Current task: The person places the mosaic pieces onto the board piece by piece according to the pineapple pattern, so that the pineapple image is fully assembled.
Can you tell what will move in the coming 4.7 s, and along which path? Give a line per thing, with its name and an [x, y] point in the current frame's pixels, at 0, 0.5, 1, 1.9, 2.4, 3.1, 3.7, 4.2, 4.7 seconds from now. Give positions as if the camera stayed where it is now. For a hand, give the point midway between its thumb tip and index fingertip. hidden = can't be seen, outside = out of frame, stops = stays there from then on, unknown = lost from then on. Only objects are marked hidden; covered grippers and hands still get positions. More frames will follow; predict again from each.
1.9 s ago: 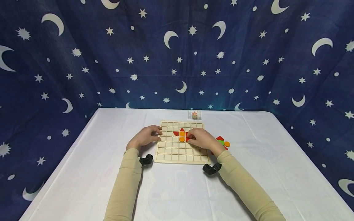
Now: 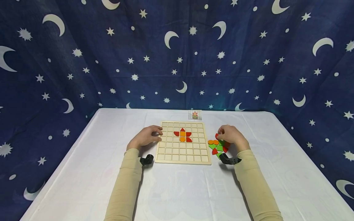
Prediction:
red quarter-circle tile: [217, 136] [214, 136] [209, 132] [175, 139] stops
right hand: [220, 137] [217, 137] [210, 134] [177, 140] stops

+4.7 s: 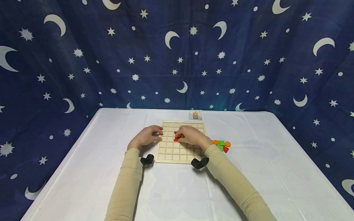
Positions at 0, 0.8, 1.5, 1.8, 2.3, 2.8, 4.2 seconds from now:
green square tile: [222, 142] [222, 142] [222, 142] [222, 142] [222, 142] [223, 143] [199, 144]
right hand: [178, 141] [218, 130] [231, 137] [231, 140] [227, 142] [227, 143] [200, 145]

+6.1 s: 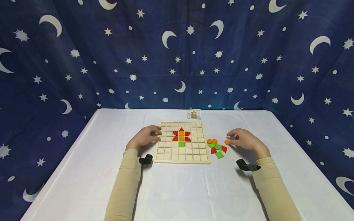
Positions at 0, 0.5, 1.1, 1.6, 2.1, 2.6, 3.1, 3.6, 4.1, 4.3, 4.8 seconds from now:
orange round tile: [227, 142] [227, 142] [227, 141] [212, 137] [185, 144] [176, 143] stops
right hand: [231, 140] [230, 143] [229, 143] [213, 139] [186, 145] [176, 145] [175, 145] [195, 141] [213, 141] [216, 139] [218, 140]

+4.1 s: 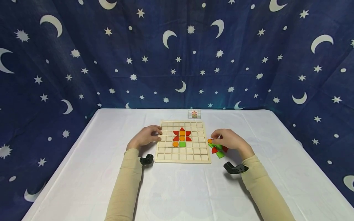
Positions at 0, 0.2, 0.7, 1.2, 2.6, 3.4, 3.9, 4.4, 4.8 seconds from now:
orange round tile: [215, 141] [215, 141] [215, 141] [215, 142] [216, 135] [193, 143] [190, 144] stops
right hand: [214, 141] [217, 139] [219, 140] [217, 141] [216, 135] [193, 144] [191, 145] [190, 145] [205, 135]

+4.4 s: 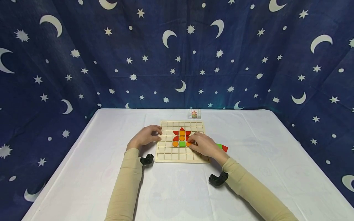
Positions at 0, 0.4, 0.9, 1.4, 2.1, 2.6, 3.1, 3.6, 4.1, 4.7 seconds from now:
orange round tile: hidden hidden [210, 141] [210, 140] [195, 144] [182, 151] stops
right hand: [190, 145] [205, 135] [211, 140] [211, 140] [195, 145] [184, 151] [185, 150] [210, 143] [212, 143] [215, 140]

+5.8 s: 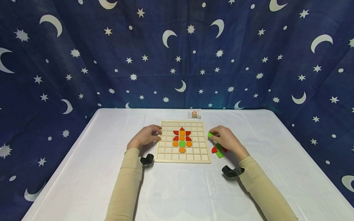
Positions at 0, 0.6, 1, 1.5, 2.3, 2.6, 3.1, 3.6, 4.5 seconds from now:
green square tile: [211, 135] [182, 147] [176, 148] stops
green square tile: [219, 147] [219, 147] [219, 147] [219, 147] [219, 147] [219, 147] [218, 146] [217, 142] [215, 140]
right hand: [211, 136] [183, 147] [176, 151] [176, 151] [214, 135] [218, 142] [218, 146] [219, 143] [216, 141]

